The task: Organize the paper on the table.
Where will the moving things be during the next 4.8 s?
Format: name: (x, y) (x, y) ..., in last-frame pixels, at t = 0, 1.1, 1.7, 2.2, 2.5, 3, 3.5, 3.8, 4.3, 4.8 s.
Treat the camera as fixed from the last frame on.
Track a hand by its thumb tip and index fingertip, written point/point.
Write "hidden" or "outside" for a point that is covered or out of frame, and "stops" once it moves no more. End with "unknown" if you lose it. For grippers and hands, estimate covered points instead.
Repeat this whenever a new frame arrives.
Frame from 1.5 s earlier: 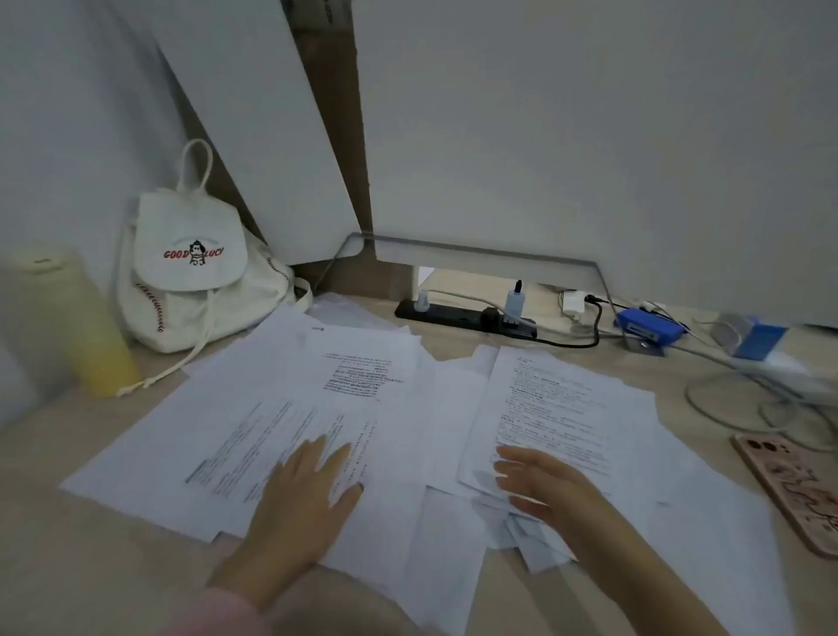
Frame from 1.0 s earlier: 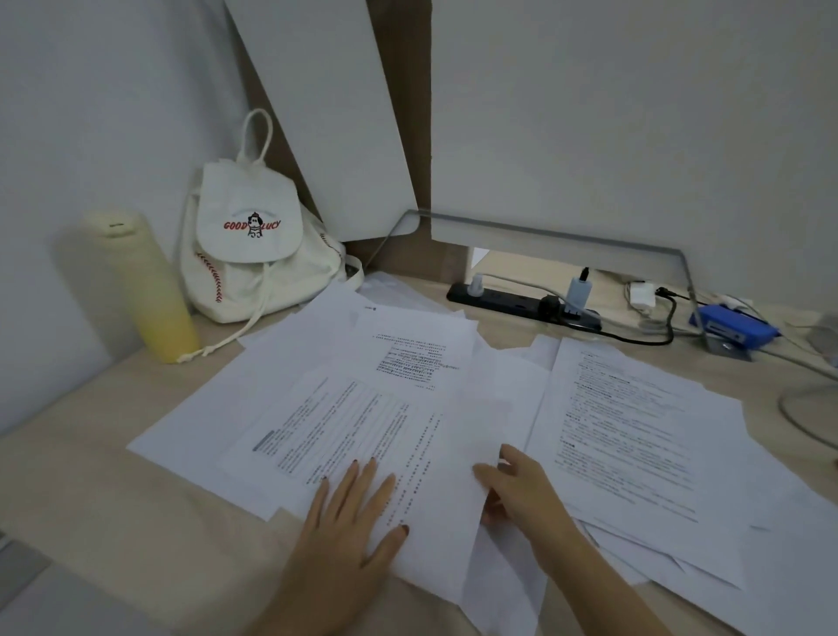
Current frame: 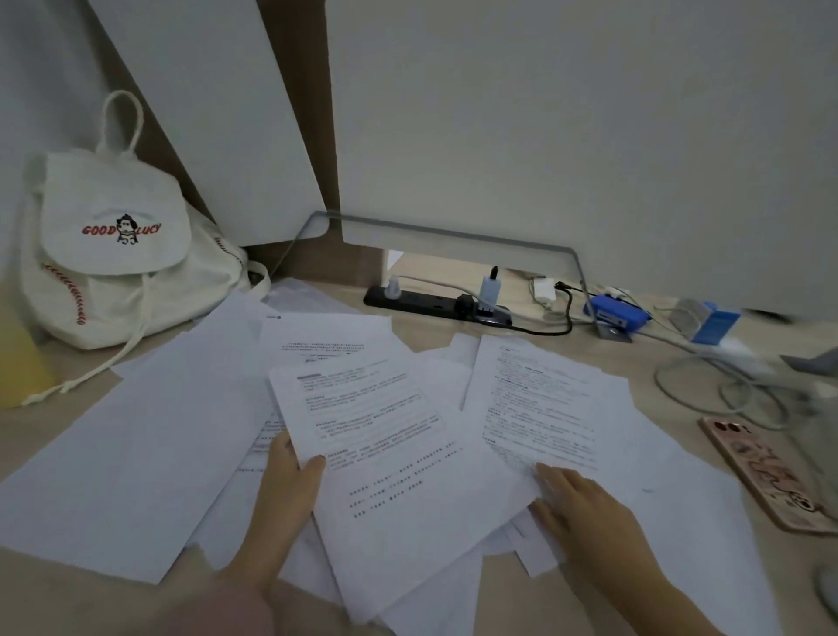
printed sheet with text boxes: (393, 466) (311, 408) hidden hidden hidden hidden hidden hidden hidden hidden
printed sheet with headings: (540, 413) (411, 472) (411, 449) (418, 475) (418, 475) (446, 511) (473, 552) (476, 572) hidden hidden
printed sheet with text boxes: (138, 459) (138, 459) (138, 459) (123, 454) (139, 440) (327, 356) (365, 430) (411, 431) (426, 453) (391, 462)
left hand: (327, 455)/(310, 426) (341, 463)/(343, 428) (344, 452)/(349, 427) (232, 501)/(200, 495) (183, 449)/(199, 418) (277, 390)/(292, 367) (368, 473)/(381, 471) (448, 466)/(452, 531) (423, 414)/(412, 380) (340, 397)/(338, 408)
right hand: (524, 513)/(531, 476) (470, 562)/(421, 520) (479, 442)/(462, 426) (492, 468)/(481, 473) (492, 466)/(480, 475) (494, 470)/(483, 476) (501, 428)/(474, 442) (486, 469)/(474, 451) (490, 472)/(471, 455) (501, 442)/(478, 457)

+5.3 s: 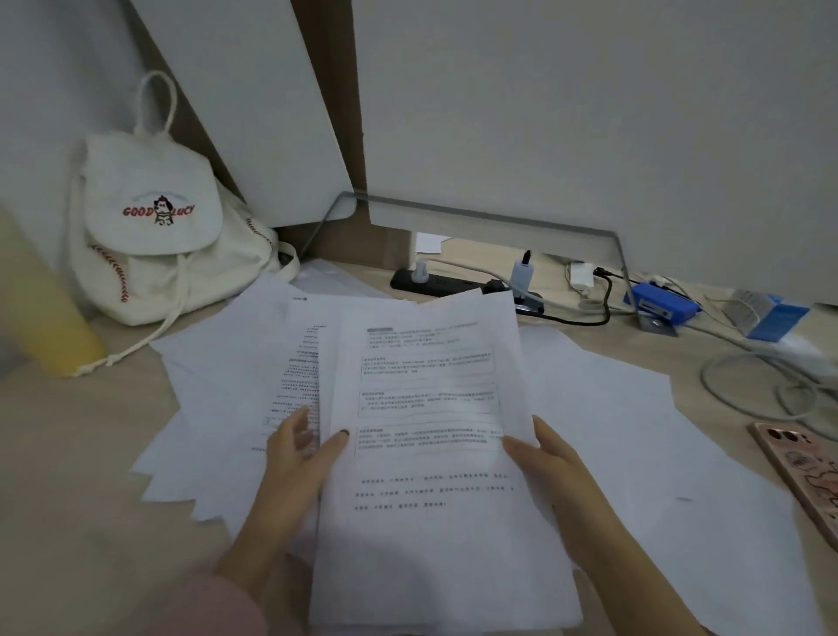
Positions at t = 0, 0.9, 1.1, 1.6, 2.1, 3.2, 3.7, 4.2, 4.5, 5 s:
printed sheet with text boxes: (429, 459) (198, 497) (194, 500) (195, 504) (293, 478) (407, 541) (414, 525) (408, 527) hidden hidden
densely printed sheet: (299, 367) (299, 367) (305, 383) (319, 388) (519, 354) (496, 458) (512, 463) (496, 477) (455, 486) (387, 447)
left hand: (343, 432)/(319, 405) (121, 496)/(125, 465) (117, 497)/(119, 466) (112, 501)/(118, 469) (230, 453)/(226, 417) (402, 464)/(387, 440) (376, 485)/(373, 454) (375, 485)/(371, 454) (381, 454)/(372, 443) (316, 456)/(299, 425)
right hand: (504, 441)/(487, 415) (351, 476)/(355, 425) (368, 460)/(356, 425) (386, 452)/(384, 444) (600, 320)/(600, 351) (485, 451)/(516, 405) (564, 462)/(606, 416) (582, 448)/(610, 443) (561, 456)/(553, 441) (511, 485)/(518, 438)

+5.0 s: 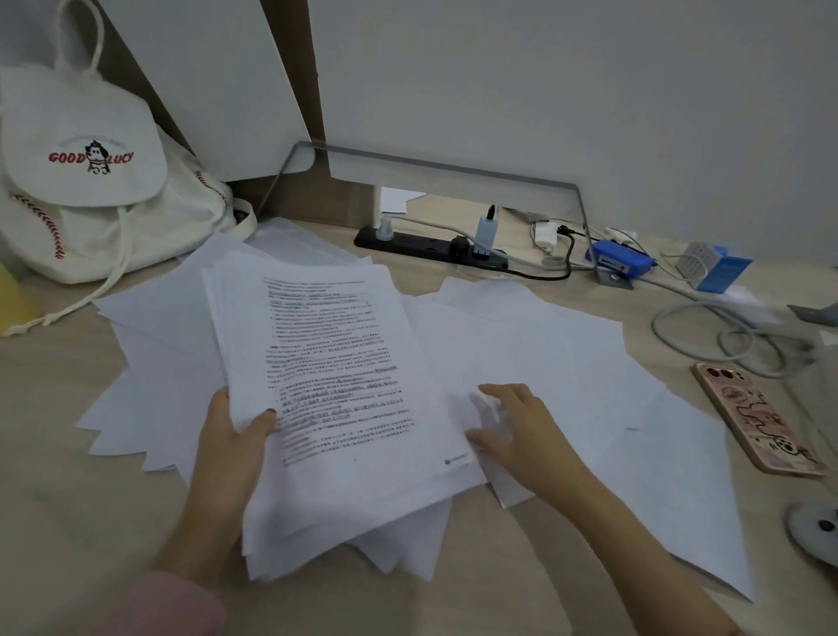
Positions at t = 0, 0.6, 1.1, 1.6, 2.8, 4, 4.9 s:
densely printed sheet: (343, 387) (279, 390) (298, 388) (302, 391) hidden hidden hidden
printed sheet with tables: (484, 374) (484, 344) (479, 336) (426, 450) (346, 404) (363, 400) (341, 385)
printed sheet with math problems: hidden hidden hidden hidden (519, 357) (502, 323) (455, 467)
left hand: (273, 402)/(256, 375) (200, 414)/(187, 388) (246, 400)/(240, 373) (271, 403)/(271, 379) (276, 404)/(277, 381) (294, 409)/(296, 388) (292, 405)/(307, 389)
right hand: (470, 425)/(478, 382) (541, 372)/(528, 390) (562, 329)/(535, 310) (501, 403)/(492, 390) (392, 340)/(428, 296) (530, 331)/(511, 324) (499, 329)/(467, 322)

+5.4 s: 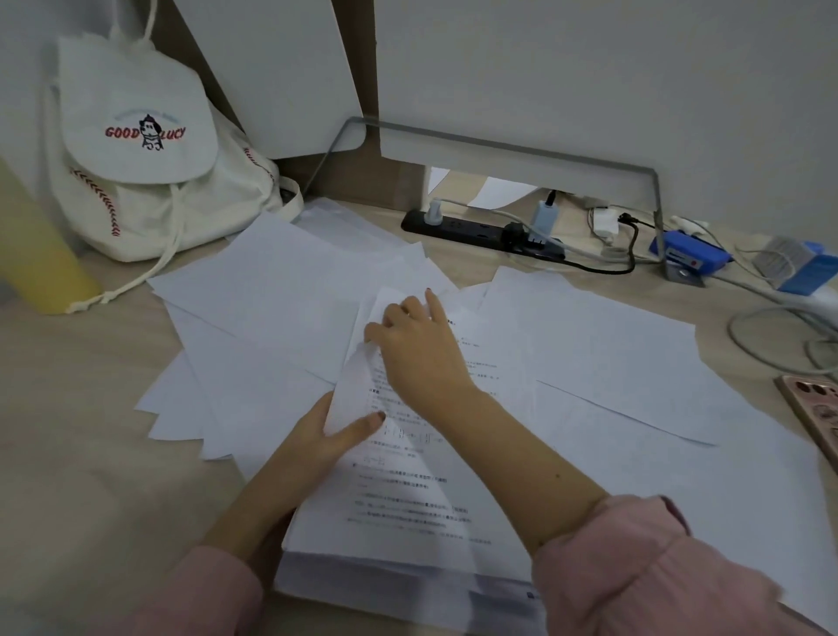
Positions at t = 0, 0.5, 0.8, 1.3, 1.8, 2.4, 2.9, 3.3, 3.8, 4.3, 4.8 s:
printed sheet with math problems: (419, 452) (424, 421) (418, 413) (409, 394) (368, 388) hidden hidden hidden hidden hidden hidden
printed sheet with headings: (602, 354) (602, 354) (606, 347) (644, 321) (561, 302) (425, 425) (484, 279) (501, 287) (518, 295) (525, 288) (515, 322)
left hand: (380, 406)/(380, 388) (363, 414)/(363, 386) (356, 410)/(350, 384) (345, 403)/(338, 378) (347, 401)/(347, 376) (364, 407)/(355, 375) (393, 311)/(370, 254) unknown
right hand: (397, 344)/(371, 328) (565, 382)/(593, 347) (596, 395)/(612, 374) (677, 341)/(652, 336) (637, 349)/(615, 329) (507, 415)/(505, 388) (569, 338)/(541, 301) unknown

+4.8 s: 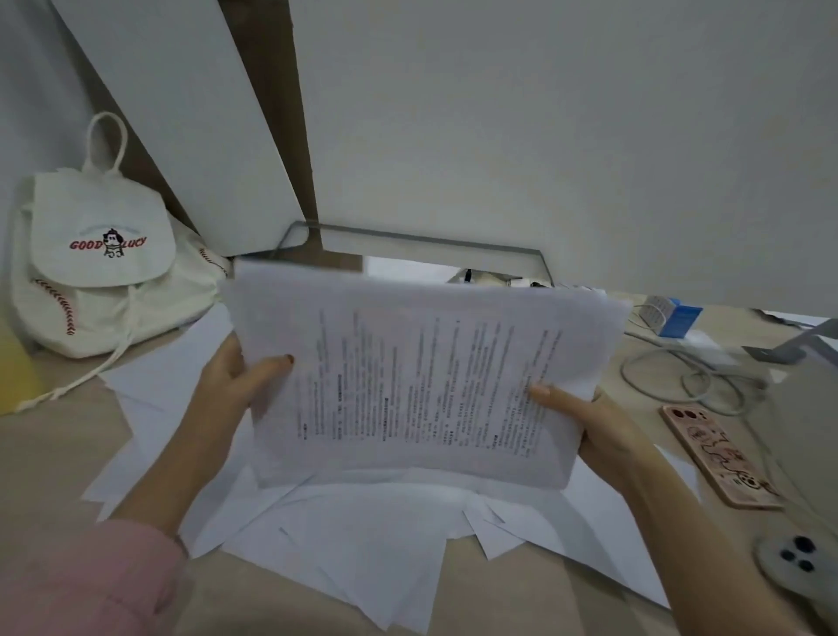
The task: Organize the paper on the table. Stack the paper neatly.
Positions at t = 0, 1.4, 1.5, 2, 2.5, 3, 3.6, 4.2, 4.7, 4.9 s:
printed sheet with headings: (419, 380) (456, 399) (436, 408) (259, 450) (163, 477) (133, 486) stops
printed sheet with headings: hidden hidden hidden hidden hidden (369, 506) (369, 506) (429, 389) (349, 425) (357, 499)
printed sheet with underlined text: (602, 525) (602, 525) (602, 525) (602, 525) (602, 525) (602, 525) (626, 502) (597, 489) (515, 427) (499, 458)
left hand: (302, 354)/(293, 321) (410, 426)/(402, 398) (388, 432)/(375, 404) (165, 438)/(171, 411) (122, 544)/(123, 486) (215, 501)/(208, 451) (450, 535)/(417, 467) (374, 427)/(392, 443) (308, 449)/(314, 424) (312, 504)/(317, 474)
right hand: (533, 407)/(515, 362) (511, 458)/(501, 432) (485, 478)/(482, 443) (324, 472)/(310, 451) (169, 532)/(164, 502) (464, 490)/(472, 462) (599, 535)/(578, 516) (668, 420)/(658, 445) (589, 413)/(566, 411) (568, 448)/(546, 456)

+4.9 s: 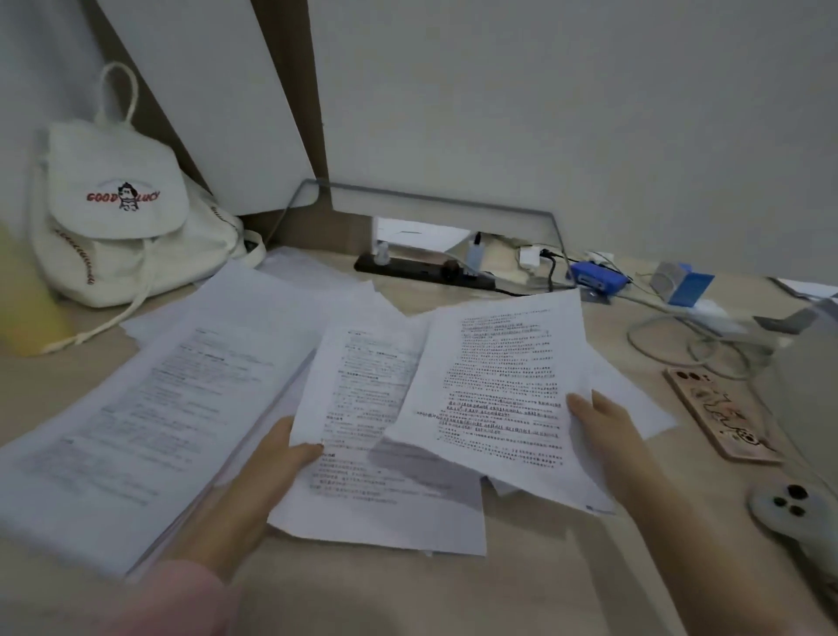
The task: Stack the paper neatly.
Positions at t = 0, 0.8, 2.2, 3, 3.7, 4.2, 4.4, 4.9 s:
printed sheet with headings: (367, 439) (267, 523) hidden hidden hidden hidden hidden hidden
printed sheet with underlined text: (504, 393) (379, 423) (414, 420) (404, 438) (342, 520) (463, 526) stops
printed sheet with text boxes: hidden (487, 353) (525, 392) (474, 359) (427, 414) (420, 422) stops
printed sheet with handwritten notes: hidden (580, 363) (580, 363) (580, 363) (580, 363) (551, 397) stops
left hand: (324, 440)/(329, 415) (309, 423)/(307, 401) (349, 422)/(344, 404) (347, 422)/(349, 407) (363, 428)/(350, 404) (350, 429)/(347, 406) stops
right hand: (571, 396)/(549, 402) (501, 404)/(505, 385) (569, 401)/(598, 401) (506, 425)/(483, 392) (416, 480)/(414, 453) (579, 417)/(636, 396) (614, 410)/(659, 407) (575, 420)/(567, 418)

